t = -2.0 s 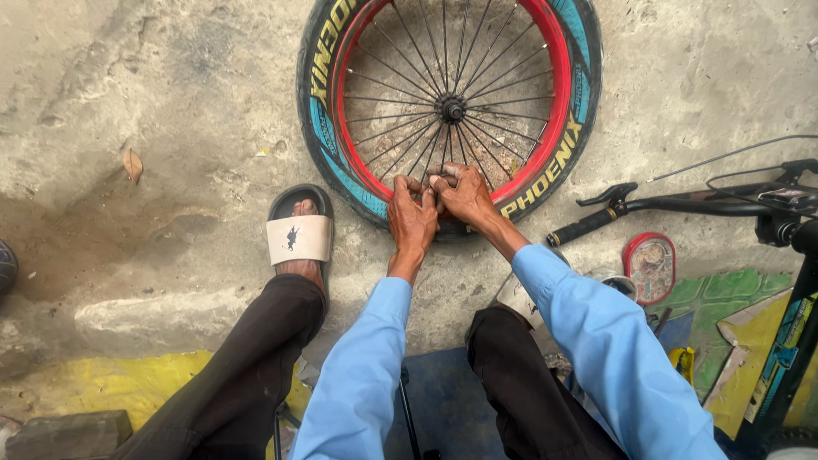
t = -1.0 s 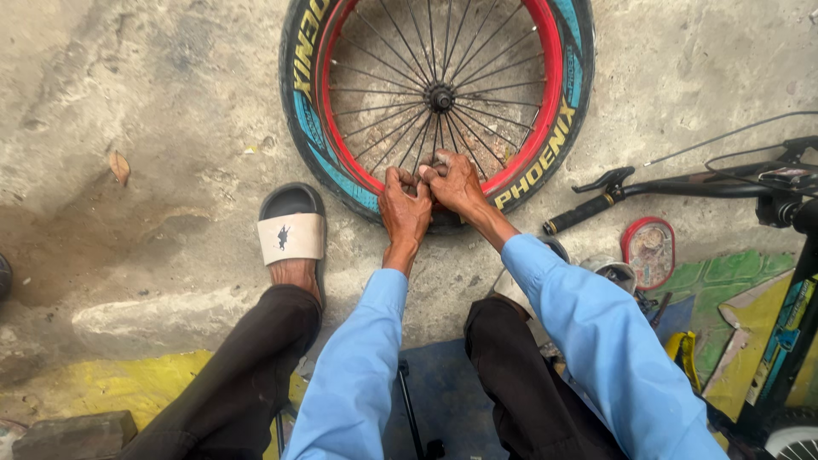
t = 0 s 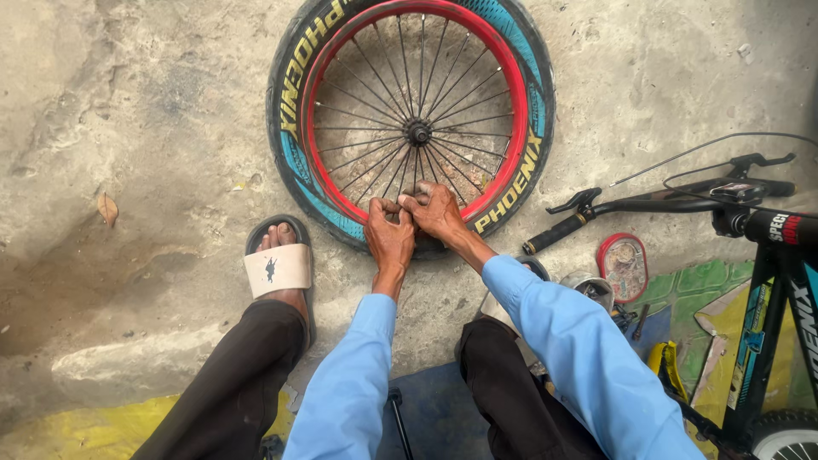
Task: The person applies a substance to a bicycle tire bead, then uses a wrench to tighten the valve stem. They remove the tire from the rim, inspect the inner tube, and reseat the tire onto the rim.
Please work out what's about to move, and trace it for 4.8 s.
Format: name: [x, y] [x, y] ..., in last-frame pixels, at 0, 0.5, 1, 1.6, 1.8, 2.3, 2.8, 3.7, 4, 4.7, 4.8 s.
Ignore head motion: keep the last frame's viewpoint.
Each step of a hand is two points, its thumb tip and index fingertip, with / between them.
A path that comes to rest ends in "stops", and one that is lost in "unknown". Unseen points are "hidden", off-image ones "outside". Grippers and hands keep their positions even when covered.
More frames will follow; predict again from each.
right hand: [402, 201]/[408, 194] [397, 203]/[410, 195] [396, 199]/[410, 188] [406, 194]/[419, 193] [408, 190]/[417, 184] [413, 187]/[408, 183] [407, 192]/[412, 187] [405, 201]/[410, 193] [405, 205]/[414, 192] [410, 200]/[416, 189] [408, 198]/[415, 186]

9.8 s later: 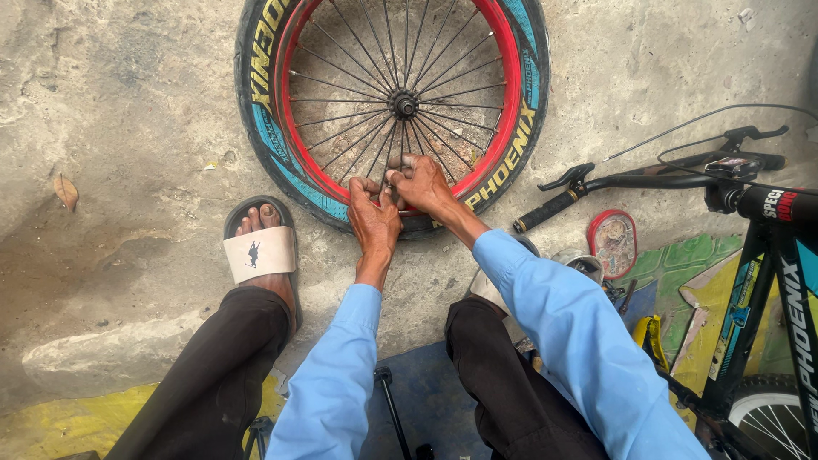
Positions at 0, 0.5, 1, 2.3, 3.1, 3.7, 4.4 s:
right hand: [391, 175]/[391, 167] [391, 174]/[392, 171] [391, 168]/[396, 174] [394, 176]/[396, 161] [396, 181]/[396, 162] [398, 172]/[399, 152] [395, 173]/[405, 162]

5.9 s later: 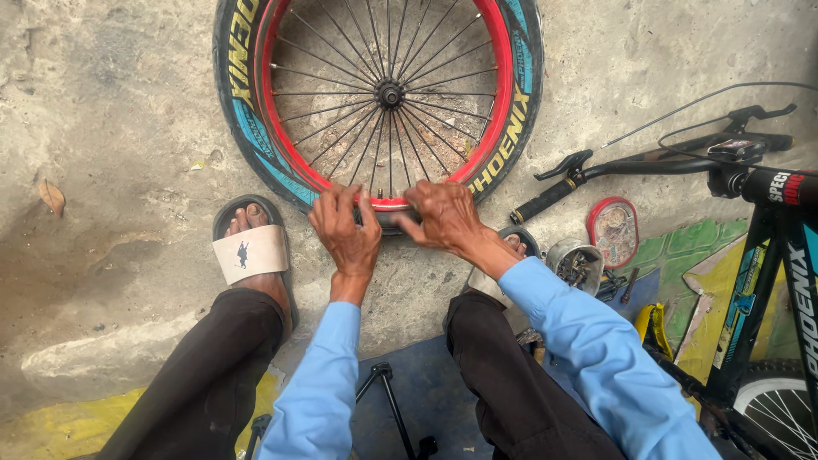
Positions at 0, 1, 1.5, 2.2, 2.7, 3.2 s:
red-rimmed bicycle wheel with Phoenix tire: [389, 92] [393, 32] outside outside outside outside
small metal valve piece: hidden hidden [428, 161] [411, 154] [401, 150] hidden
left hand: [365, 194]/[359, 187] [417, 148]/[400, 139] unknown
right hand: [400, 217]/[411, 195] [458, 192]/[455, 125] [408, 147]/[409, 150] [381, 169]/[370, 166] [399, 157]/[398, 156] [368, 158]/[374, 148]

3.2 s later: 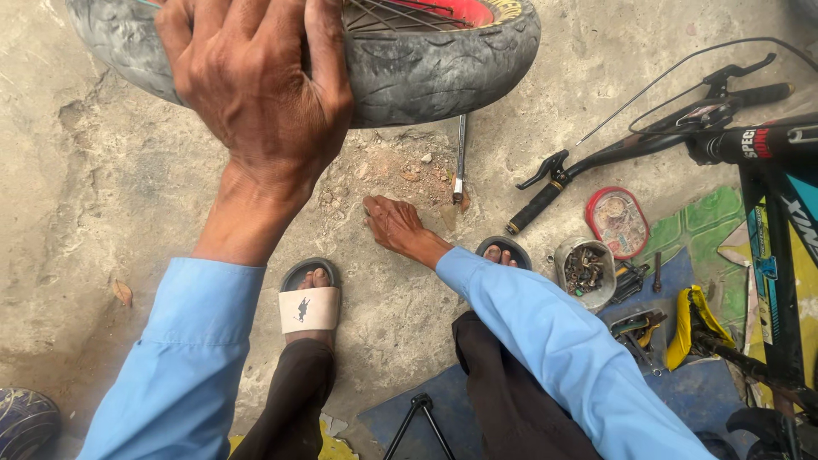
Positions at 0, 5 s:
right hand: [370, 218]/[374, 210] [661, 206]/[670, 196]

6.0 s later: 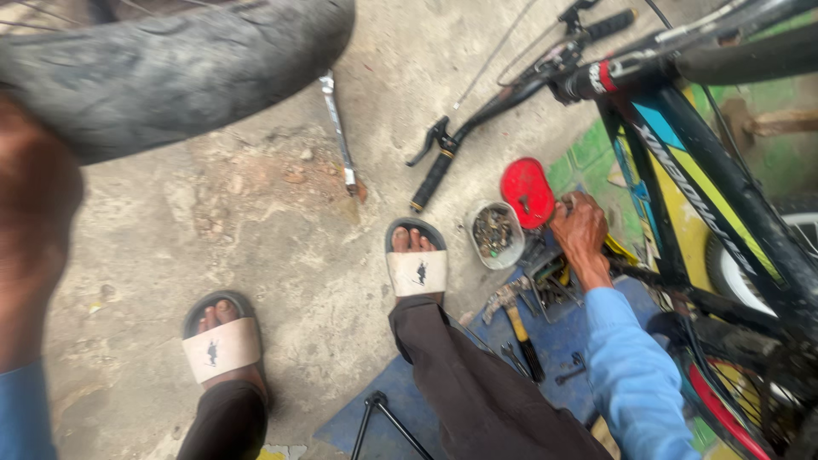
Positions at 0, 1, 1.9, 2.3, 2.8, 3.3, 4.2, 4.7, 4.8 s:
red-rimmed bicycle wheel with Phoenix tire: [173, 70] outside [22, 101] [65, 134] [63, 103] [72, 101] outside outside outside
left hand: [53, 95]/[80, 104] [135, 207]/outside [29, 160]/outside [46, 151]/[8, 79] [49, 140]/[19, 84] [43, 150]/[4, 94] outside outside outside
right hand: [561, 204]/[566, 198] [197, 147]/[144, 83] [148, 90]/[127, 72] [191, 145]/[82, 34] [195, 69]/[220, 44] [181, 87]/[212, 57] [104, 87]/outside [32, 111]/[61, 82] [44, 117]/[59, 89]

